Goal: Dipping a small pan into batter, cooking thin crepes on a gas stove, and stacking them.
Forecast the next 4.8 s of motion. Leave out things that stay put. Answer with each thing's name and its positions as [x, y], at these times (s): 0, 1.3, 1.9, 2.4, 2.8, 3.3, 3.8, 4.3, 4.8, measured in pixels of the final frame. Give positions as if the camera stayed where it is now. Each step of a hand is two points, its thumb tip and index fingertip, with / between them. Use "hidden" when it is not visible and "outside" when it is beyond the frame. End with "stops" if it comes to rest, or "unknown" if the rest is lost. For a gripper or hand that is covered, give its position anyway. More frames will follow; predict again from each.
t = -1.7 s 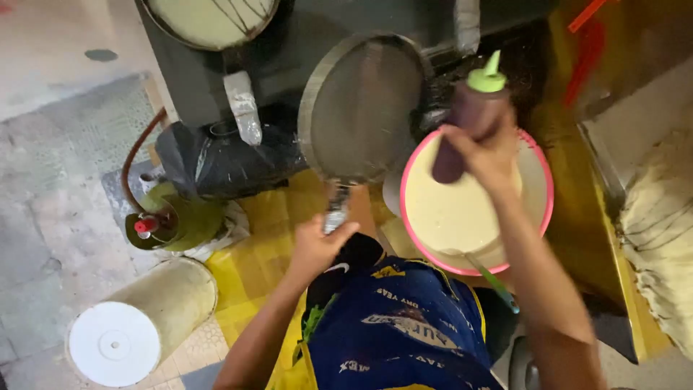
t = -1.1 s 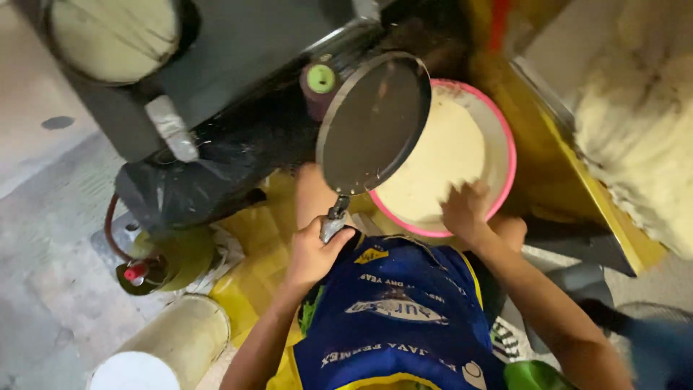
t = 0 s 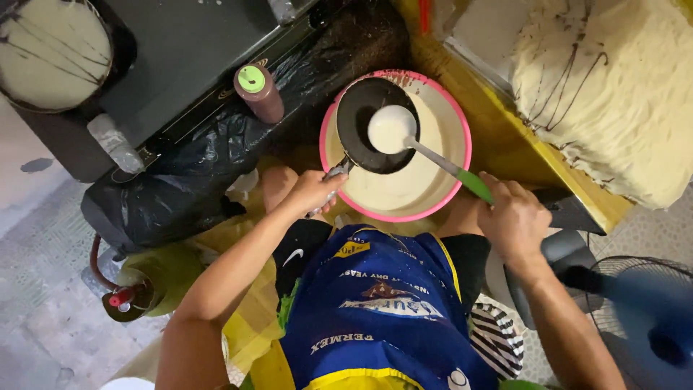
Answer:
small black frying pan with wrapped handle: [374, 126] [398, 143] [417, 137] [397, 138] [390, 139] [367, 119] [338, 35] outside outside
small black frying pan with wrapped handle: [281, 10] [281, 10] [281, 10] [281, 10] [281, 10] [281, 10] outside outside outside
ladle with green handle: [431, 155] [436, 137] [450, 138] [439, 191] [436, 204] [440, 210] stops
left hand: [347, 178]/[337, 193] [372, 182]/[360, 198] [373, 202]/[362, 213] [332, 186]/[315, 191] [326, 181]/[320, 187] [324, 175]/[317, 179] [337, 113]/[338, 134] outside outside/[301, 13]
right hand: [486, 199]/[485, 175] [474, 188]/[479, 164] [492, 201]/[500, 171] [469, 221]/[480, 217] [445, 203]/[449, 206] [453, 107]/[446, 94] outside [518, 74]/[497, 73] [614, 77]/[640, 47]

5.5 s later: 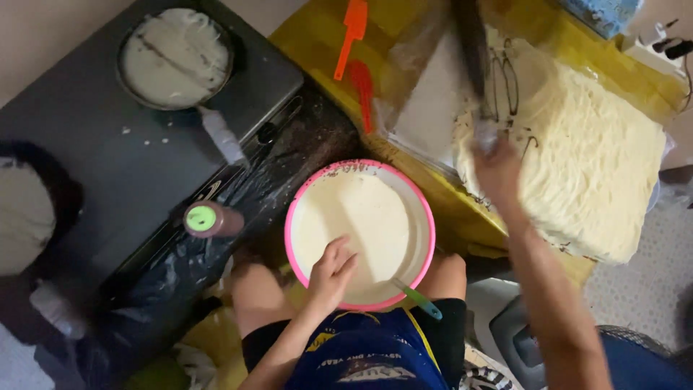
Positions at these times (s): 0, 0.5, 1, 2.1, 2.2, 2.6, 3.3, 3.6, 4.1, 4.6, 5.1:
small black frying pan with wrapped handle: [470, 49] [117, 252] [235, 250] [212, 236] [156, 251] [169, 259] [336, 240] [340, 235] [324, 226] [348, 206] [375, 258]
chocolate squeeze bottle with green cap: [213, 220] [213, 220] [306, 248] [326, 202] [274, 195] [228, 203] stops
ladle with green handle: [412, 295] [412, 295] [412, 295] [412, 295] [412, 295] [422, 283] [443, 259] [426, 267] [395, 239] [396, 272] [405, 252]
left hand: [355, 258]/[344, 237] [185, 360]/[187, 352] [254, 352]/[247, 364] [237, 343]/[238, 357] [207, 359]/[208, 380] [213, 376]/outside [302, 311]/[279, 312] [313, 293]/[297, 303] [305, 283]/[302, 297] [345, 291]/[344, 300] [353, 302]/[340, 315]
right hand: [468, 145]/[483, 146] [238, 238]/[259, 203] [279, 267]/[311, 204] [315, 212]/[335, 180] [260, 222]/[279, 187] [298, 229]/[302, 205] [484, 276]/[484, 284] [476, 298]/[474, 273] [454, 288]/[449, 267] [467, 328]/[453, 304] [448, 299]/[451, 279]

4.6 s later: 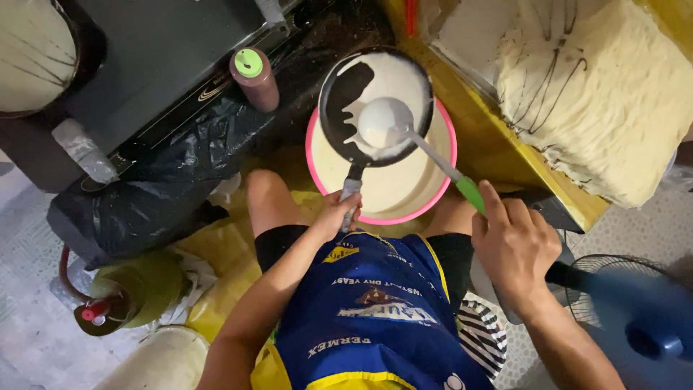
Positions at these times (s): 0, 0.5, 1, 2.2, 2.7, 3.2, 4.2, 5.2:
small black frying pan with wrapped handle: [376, 106] [399, 154] [417, 146] [378, 138] [368, 135] [286, 36] [31, 62] [31, 62]
small black frying pan with wrapped handle: [28, 54] [28, 54] [28, 54] [28, 54] [28, 54] outside [592, 35] outside
ladle with green handle: [429, 153] [433, 154] [450, 161] [413, 207] hidden hidden [426, 214] [426, 214]
left hand: [361, 194]/[358, 203] [374, 193]/[358, 206] [374, 208]/[363, 217] [321, 190]/[310, 194] [302, 191]/[301, 186] [246, 156]/[247, 156] [177, 198]/[215, 217] [371, 177]/[359, 146]
right hand: [492, 212]/[484, 184] [467, 203]/[473, 183] [487, 216]/[496, 194] [425, 206]/[432, 209] [195, 190]/[198, 172] outside [541, 146]/[541, 140] [415, 113]/[412, 116]

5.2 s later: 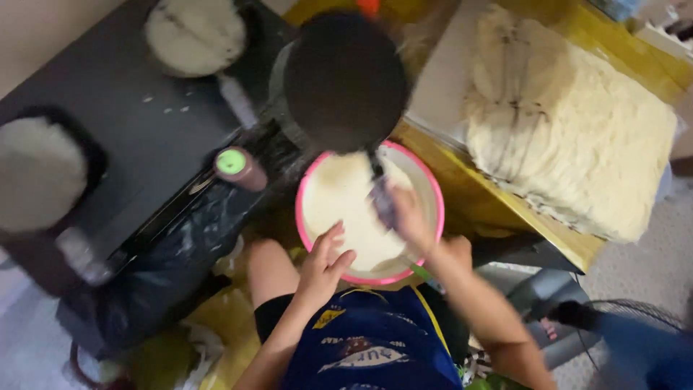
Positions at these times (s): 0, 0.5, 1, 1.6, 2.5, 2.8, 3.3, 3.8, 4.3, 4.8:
small black frying pan with wrapped handle: [344, 82] [176, 242] [280, 233] [360, 234] [195, 234] [316, 225] [345, 206] [357, 201] [339, 189] [379, 177]
chocolate squeeze bottle with green cap: [240, 169] [240, 169] [346, 236] [415, 253] [242, 165] stops
ladle with green handle: [417, 269] [417, 269] [417, 269] [417, 269] [412, 266] [411, 265] [454, 230] [401, 226] [389, 188] [390, 227]
left hand: [352, 254]/[338, 224] [233, 344]/[219, 344] [285, 325]/[274, 330] [340, 314]/[329, 315] [235, 344]/[224, 355] [300, 309]/[279, 315] [313, 271]/[293, 276] [326, 251]/[316, 264] [319, 259]/[322, 269] [360, 256]/[356, 265]
right hand: [389, 185]/[388, 185] [242, 205]/[265, 157] [320, 256]/[331, 209] [398, 269]/[405, 226] [273, 202]/[289, 167] [430, 273]/[435, 262] [496, 251]/[492, 248] [465, 266]/[452, 239] [456, 234]/[445, 210] [469, 277]/[449, 248]

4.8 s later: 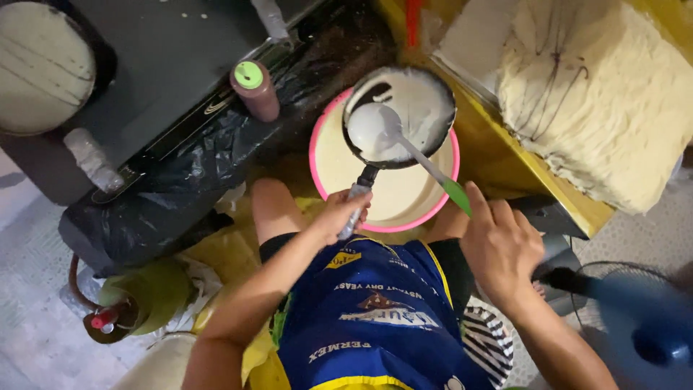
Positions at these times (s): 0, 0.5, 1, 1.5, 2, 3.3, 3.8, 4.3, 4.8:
small black frying pan with wrapped handle: [271, 19] [271, 19] [271, 19] [271, 19] [271, 19] outside [452, 39] [591, 28] [577, 8]
small black frying pan with wrapped handle: [400, 117] [404, 162] [429, 149] [428, 146] [393, 142] [306, 13] outside outside outside
ladle with green handle: [417, 156] [434, 159] [473, 132] [445, 143] [430, 201] [435, 218] stops
left hand: [373, 194]/[366, 205] [369, 206]/[353, 208] [391, 232]/[379, 234] [383, 227]/[370, 228] [326, 204]/[316, 200] [310, 93]/[317, 117] outside/[279, 8] [285, 42]/[324, 57] [344, 160]/[364, 174]
right hand: [487, 216]/[472, 186] [474, 211]/[477, 187] [515, 209]/[517, 172] [498, 207]/[501, 175] [455, 223]/[466, 225] outside [484, 132]/[461, 125] [546, 143]/[556, 136] [576, 103]/[603, 65]

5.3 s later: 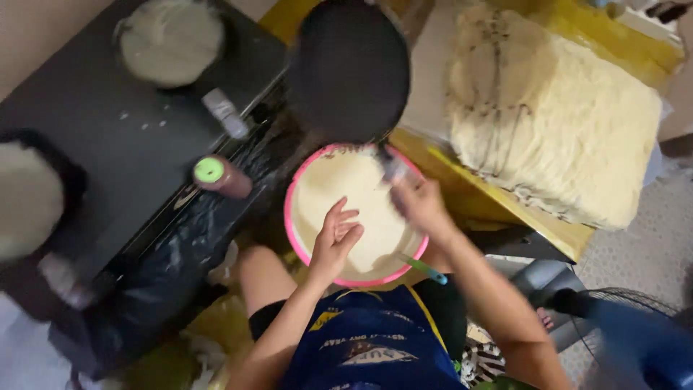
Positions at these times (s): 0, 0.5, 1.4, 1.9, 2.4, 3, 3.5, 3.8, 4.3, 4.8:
small black frying pan with wrapped handle: [349, 74] [112, 268] [356, 239] [242, 219] [96, 292] [323, 232] [336, 219] [335, 206] [332, 199] [369, 224]
chocolate squeeze bottle with green cap: [222, 177] [222, 177] [416, 259] [351, 188] [216, 192] stops
ladle with green handle: [418, 265] [418, 265] [418, 265] [418, 265] [418, 253] [417, 237] [425, 231] [393, 219] [386, 210] [398, 218]
left hand: [359, 233]/[346, 204] [198, 349]/[194, 364] [348, 308]/[341, 315] [275, 312]/[274, 322] [216, 366]/[220, 375] [305, 294]/[294, 309] [313, 273]/[294, 283] [313, 253]/[310, 272] [326, 271]/[332, 284] [348, 259]/[345, 278]
right hand: [394, 179]/[395, 194] [220, 211]/[249, 160] [397, 281]/[402, 239] [328, 205]/[352, 180] [251, 225]/[266, 182] [444, 257]/[443, 253] [472, 260]/[478, 243] [452, 259]/[443, 236] [453, 255]/[441, 232] [448, 264]/[448, 240]

